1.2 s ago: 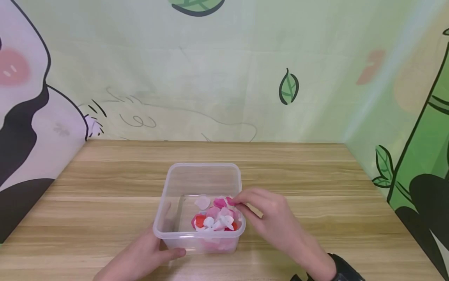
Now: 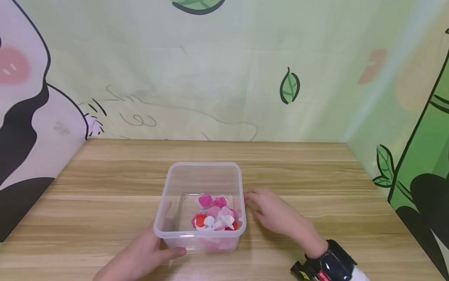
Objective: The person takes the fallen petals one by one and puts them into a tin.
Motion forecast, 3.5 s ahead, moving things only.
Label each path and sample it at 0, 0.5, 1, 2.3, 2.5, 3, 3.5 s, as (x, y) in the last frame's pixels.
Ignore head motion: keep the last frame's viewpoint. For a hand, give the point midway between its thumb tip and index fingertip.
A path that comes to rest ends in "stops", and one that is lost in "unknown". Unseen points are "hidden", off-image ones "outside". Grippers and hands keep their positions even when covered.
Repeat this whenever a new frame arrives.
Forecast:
red and cream petal: (245, 201) (247, 200) (249, 200) (255, 199) (253, 188) (242, 190) (225, 206)
right hand: (243, 198) (239, 205) (245, 209) (250, 196) (247, 186) (240, 188) (224, 206)

